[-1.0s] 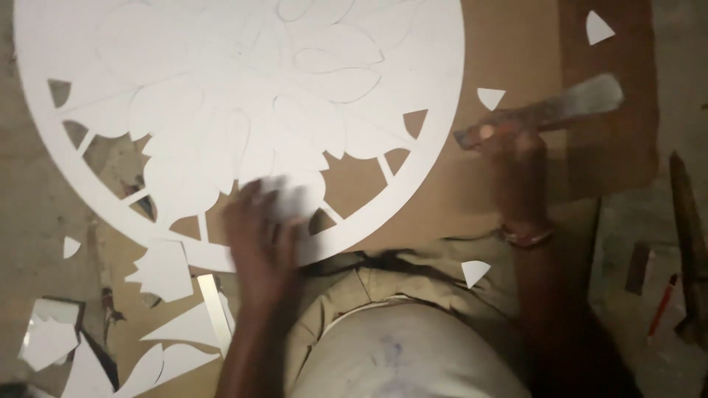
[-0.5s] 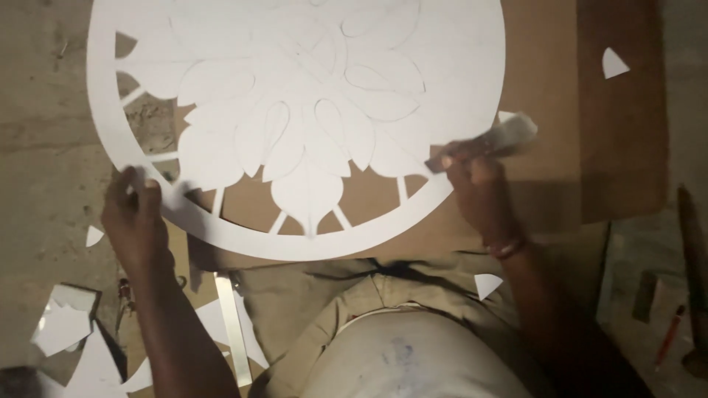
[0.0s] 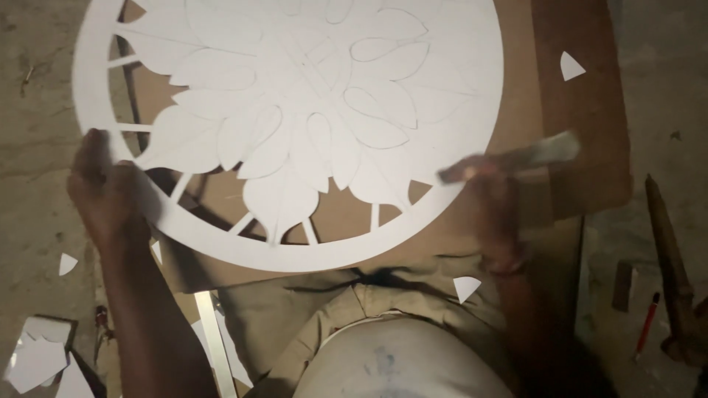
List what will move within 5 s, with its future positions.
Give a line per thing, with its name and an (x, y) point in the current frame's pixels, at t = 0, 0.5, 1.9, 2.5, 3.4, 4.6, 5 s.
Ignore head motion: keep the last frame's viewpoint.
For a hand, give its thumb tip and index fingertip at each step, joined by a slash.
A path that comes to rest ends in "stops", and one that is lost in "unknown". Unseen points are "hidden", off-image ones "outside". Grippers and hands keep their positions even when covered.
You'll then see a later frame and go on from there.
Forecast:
round white floral cutout sheet: (301, 61) (268, 55) (304, 69) (297, 75) stops
flat metal cutting knife: (509, 160) (533, 117) (486, 101) (489, 93) (503, 99) (447, 90) (438, 80)
small white triangular scrap: (490, 124) (477, 123) (647, 65) stops
left hand: (125, 168)/(99, 131) (78, 155)/(44, 112) (359, 193)/(336, 154) (402, 215)/(374, 147) (401, 215)/(373, 146) stops
right hand: (460, 180)/(452, 180) (496, 133)/(498, 122) (448, 119)/(448, 111) (449, 112)/(450, 102) (463, 115)/(460, 105) (428, 112)/(425, 105) (432, 111)/(430, 109)

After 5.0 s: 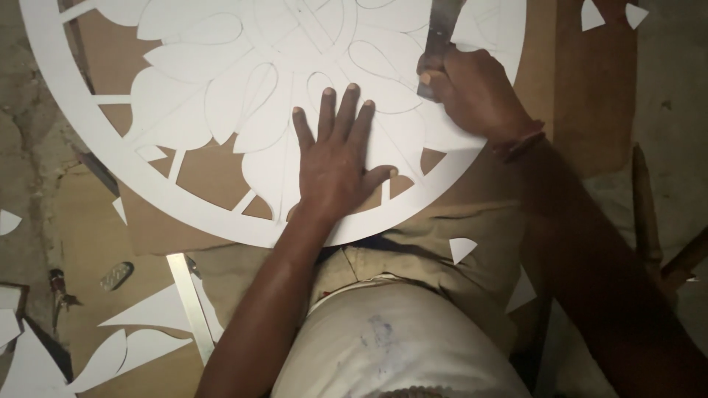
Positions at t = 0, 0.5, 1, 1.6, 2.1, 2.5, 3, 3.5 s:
round white floral cutout sheet: (294, 15) (294, 15) (312, 15) outside (323, 20) (321, 31) stops
flat metal cutting knife: (437, 42) (441, 41) (543, 63) (492, 89) (454, 51) (450, 48) (419, 49) (417, 54)
left hand: (392, 175)/(366, 103) (391, 176)/(363, 103) (346, 177)/(335, 129) (302, 129)/(297, 84) (372, 170)/(341, 117) (374, 167)/(340, 116) (376, 151)/(339, 96) (376, 151)/(340, 96)
right hand: (429, 74)/(426, 74) (431, 76)/(432, 75) (492, 81)/(488, 76) (452, 111)/(450, 102) (420, 83)/(420, 73) (418, 84)/(413, 74) (411, 80)/(411, 77) (412, 90)/(411, 90)

